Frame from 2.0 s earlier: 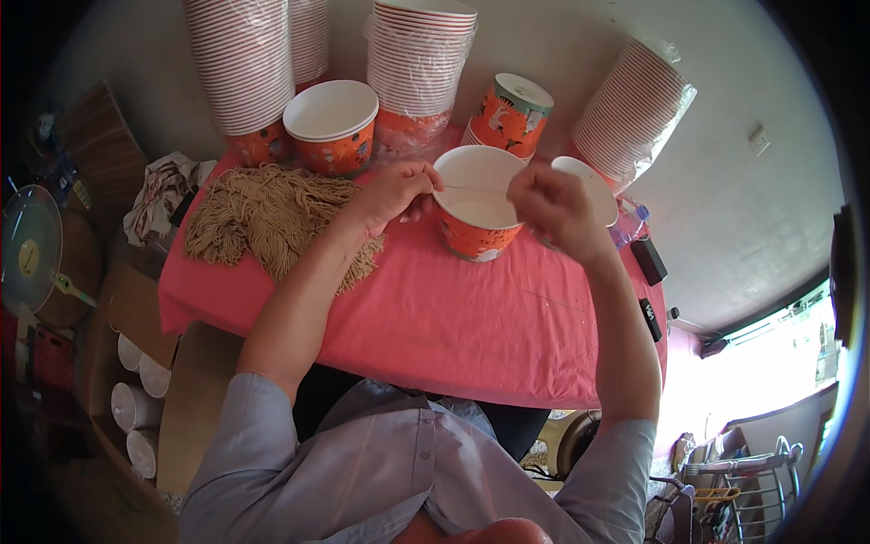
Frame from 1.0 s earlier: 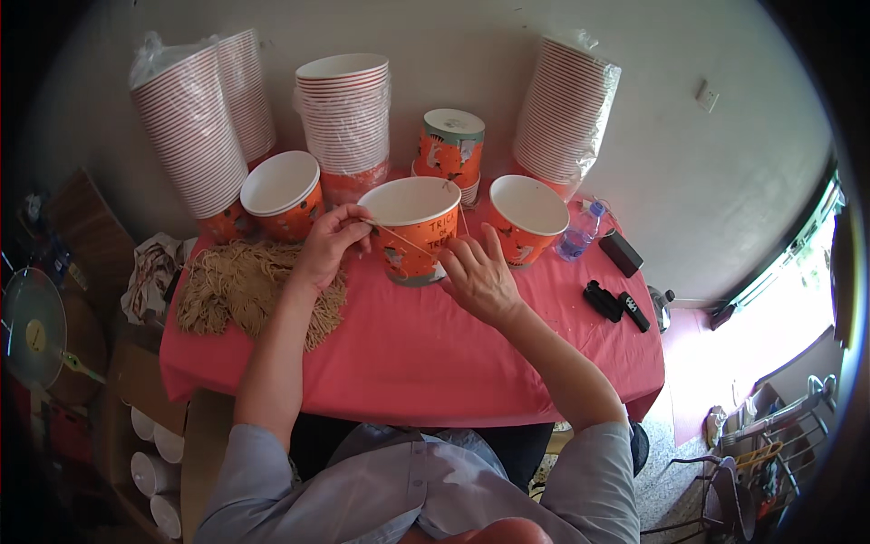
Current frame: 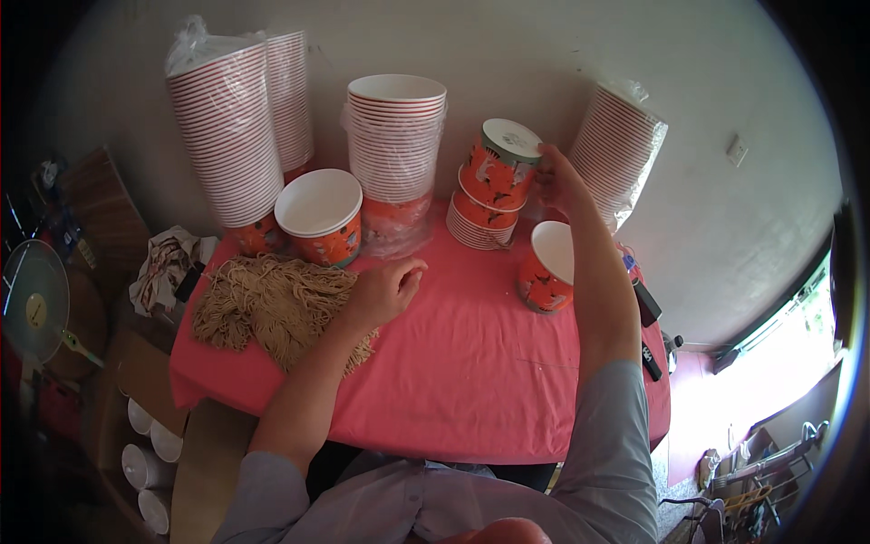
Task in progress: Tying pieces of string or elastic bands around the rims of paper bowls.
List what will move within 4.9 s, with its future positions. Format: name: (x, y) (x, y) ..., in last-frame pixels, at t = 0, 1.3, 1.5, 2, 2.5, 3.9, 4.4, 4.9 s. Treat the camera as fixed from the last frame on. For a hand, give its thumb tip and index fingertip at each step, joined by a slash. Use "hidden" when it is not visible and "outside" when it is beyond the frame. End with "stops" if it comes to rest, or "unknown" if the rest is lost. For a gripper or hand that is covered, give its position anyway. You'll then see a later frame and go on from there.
orange paper bowl: (500, 166) (495, 185) stops
orange paper bowl: (319, 209) (319, 209) (319, 209) (321, 206) (323, 211) (385, 192) (474, 300) (476, 301)
left hand: (420, 275)/(422, 266) (416, 267)/(417, 259) (411, 263)/(409, 260) (355, 264)/(345, 260) (319, 259)/(314, 241) (321, 255)/(317, 246) (308, 279)/(306, 273) (326, 281)/(327, 276)
right hand: (539, 145)/(535, 171) (479, 163)/(490, 151) (440, 170)/(440, 154) (351, 227)/(349, 227) (344, 225)/(346, 225) (422, 236)/(421, 222) (495, 334)/(498, 333) (483, 336)/(484, 327)

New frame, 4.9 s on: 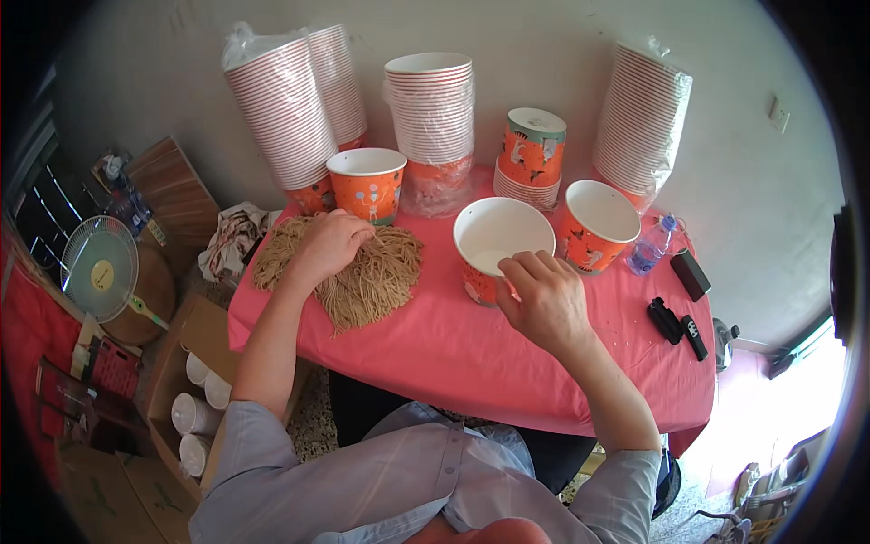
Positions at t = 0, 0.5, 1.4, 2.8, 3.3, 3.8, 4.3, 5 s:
piece of tan string: hidden (432, 227) (493, 333) (512, 335) (524, 317) (518, 337) stops
left hand: (370, 233)/(372, 230) (414, 222)/(411, 215) (477, 349)/(481, 337) (517, 311)/(531, 299) (515, 308)/(524, 301) (523, 277)/(523, 258) (522, 275)/(523, 258) (523, 254)/(528, 251)
right hand: (508, 280)/(507, 271) (418, 255)/(397, 253) (516, 302)/(503, 299) (533, 325)/(528, 326) (534, 310)/(525, 313) (544, 274)/(539, 278) (540, 272)/(534, 274) (531, 264)/(527, 268)

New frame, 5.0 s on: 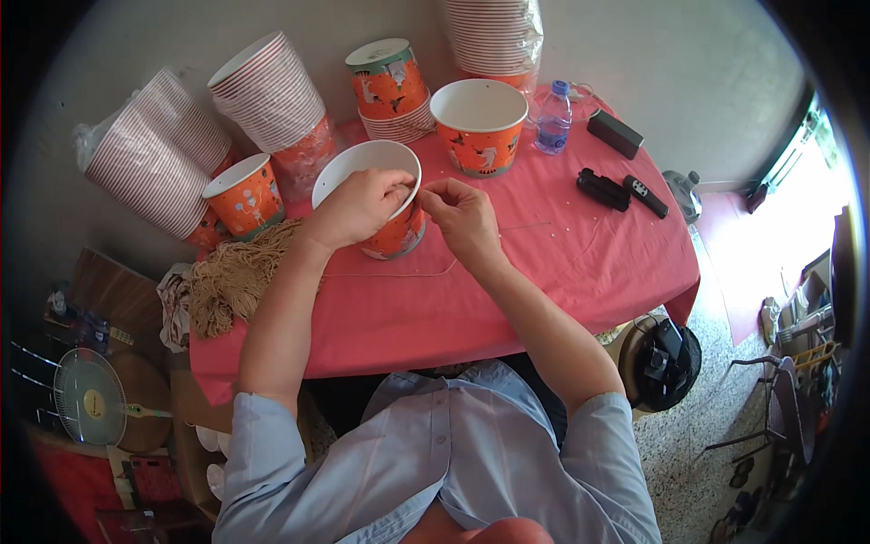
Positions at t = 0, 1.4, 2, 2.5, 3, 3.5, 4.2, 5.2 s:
piece of tan string: (442, 271) (462, 170) (445, 164) (426, 180) (436, 160) (450, 162) (431, 172) (426, 187)
left hand: (405, 187)/(414, 181) (422, 145)/(436, 145) (426, 158)/(433, 170) (416, 151)/(424, 161) (415, 149)/(422, 163) (423, 165)/(421, 174) (426, 166)/(428, 176) (419, 179)/(421, 193)
right hand: (422, 192)/(421, 198) (413, 128)/(403, 137) (417, 117)/(405, 114) (439, 154)/(437, 148) (454, 166)/(459, 171) (483, 166)/(487, 164) (433, 155)/(438, 154) (443, 174)/(443, 169)

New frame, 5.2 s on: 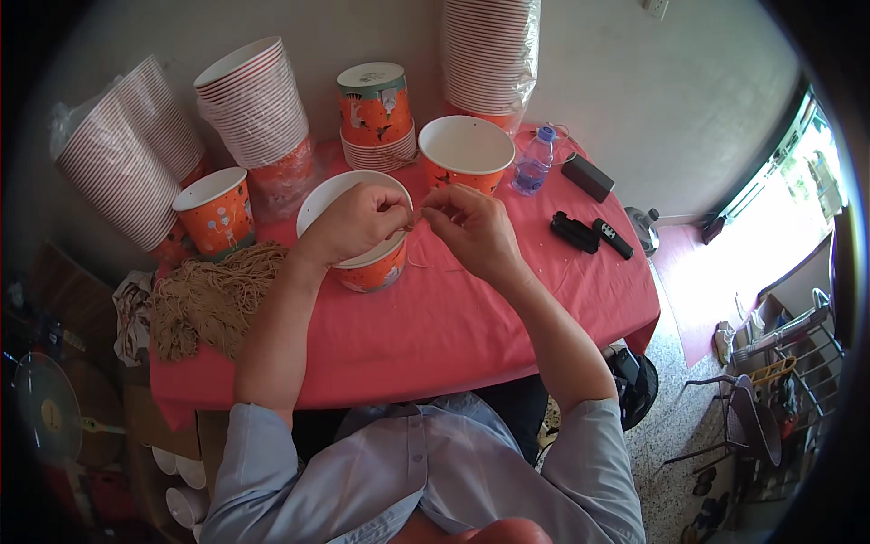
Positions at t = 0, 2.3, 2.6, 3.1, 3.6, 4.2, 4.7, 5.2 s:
piece of tan string: (412, 224) (422, 220) (426, 221) (419, 223) (421, 224) (401, 223) (435, 223) (440, 216)
left hand: (406, 216)/(405, 229) (418, 215)/(414, 221) (421, 217)/(419, 217) (411, 217)/(409, 219) (412, 218)/(408, 223) (377, 199)/(378, 197) (424, 219)/(428, 213) (423, 216)/(426, 213)
right hand: (430, 213)/(430, 207) (431, 219)/(425, 223) (434, 217)/(431, 224) (427, 219)/(427, 227) (428, 224)/(426, 231) (438, 216)/(432, 210) (432, 187)/(427, 181) (442, 176)/(443, 171)

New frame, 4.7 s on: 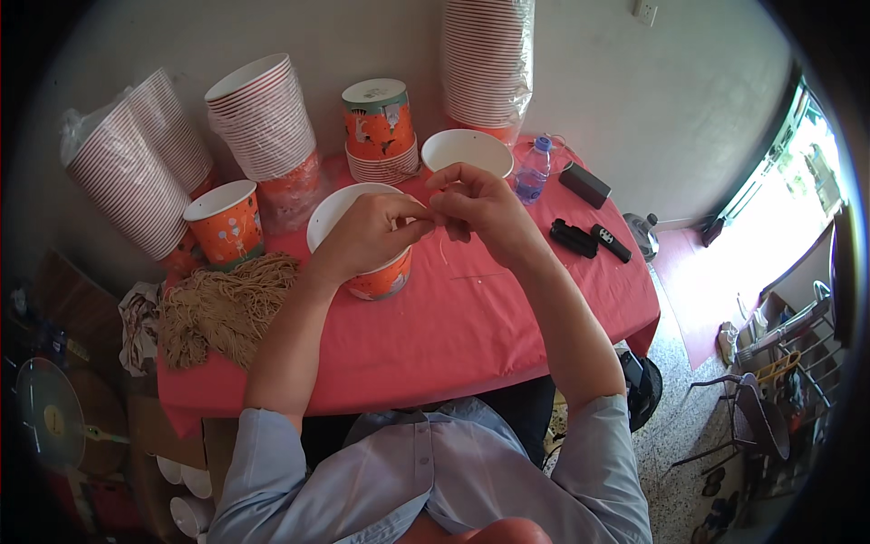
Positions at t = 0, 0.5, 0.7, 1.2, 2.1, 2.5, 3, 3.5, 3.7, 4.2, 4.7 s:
piece of tan string: (439, 231) (444, 224) (440, 207) (473, 176) (443, 252) (441, 223) (477, 163) (472, 152) (465, 152) (353, 223) (338, 232)
left hand: (429, 227)/(432, 222) (428, 225)/(430, 222) (424, 230)/(426, 228) (416, 231)/(420, 236) (418, 225)/(426, 231) (420, 222)/(425, 232) (428, 222)/(425, 235) (440, 226)/(437, 241) (440, 227)/(440, 239) (296, 220)/(301, 209) (317, 244)/(326, 223)
right hand: (436, 197)/(430, 191) (445, 187)/(445, 181) (462, 170)/(463, 161) (563, 100)/(549, 82) (446, 380)/(414, 384) (523, 73)/(499, 61) (551, 26)/(526, 19) outside outside (357, 222)/(361, 227) (346, 233)/(351, 240)

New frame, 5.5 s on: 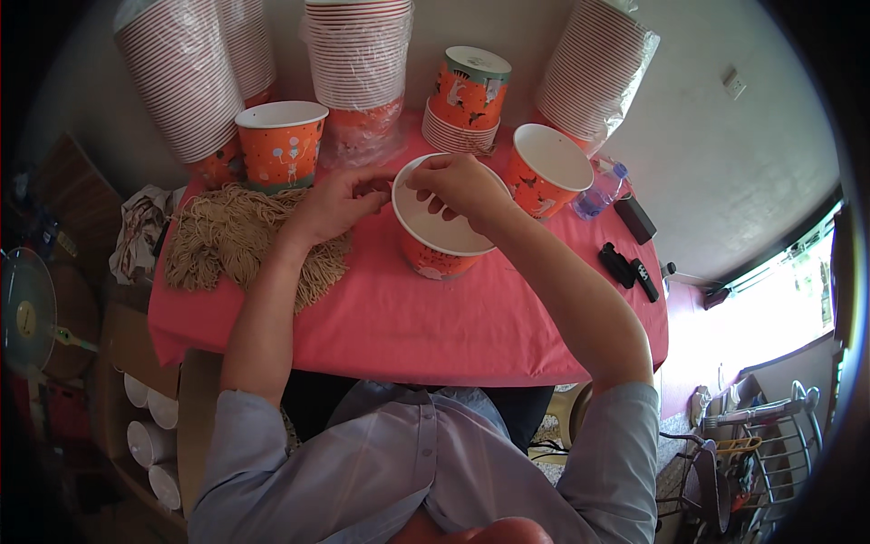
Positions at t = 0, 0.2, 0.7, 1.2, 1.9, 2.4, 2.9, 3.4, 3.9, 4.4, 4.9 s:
piece of tan string: (405, 185) (404, 185) (406, 167) (402, 173) (403, 187) (397, 186) (405, 183) (415, 150) (415, 157) (430, 168) (441, 175)
left hand: (384, 199)/(400, 178) (384, 198)/(399, 178) (391, 177)/(395, 156) (395, 176)/(395, 167) (388, 185)/(397, 176) (390, 190)/(400, 177) (359, 167)/(360, 166) (409, 145)/(411, 136) (416, 159)/(414, 165) (425, 170)/(419, 172) (431, 167)/(424, 175)
right hand: (412, 180)/(413, 192) (412, 184)/(412, 196) (416, 167)/(416, 177) (413, 181)/(408, 166) (413, 190)/(413, 189) (406, 189)/(407, 187) (427, 186)/(424, 182) (410, 155)/(407, 155) (426, 151)/(419, 153) (447, 157)/(439, 135) (454, 167)/(461, 163)

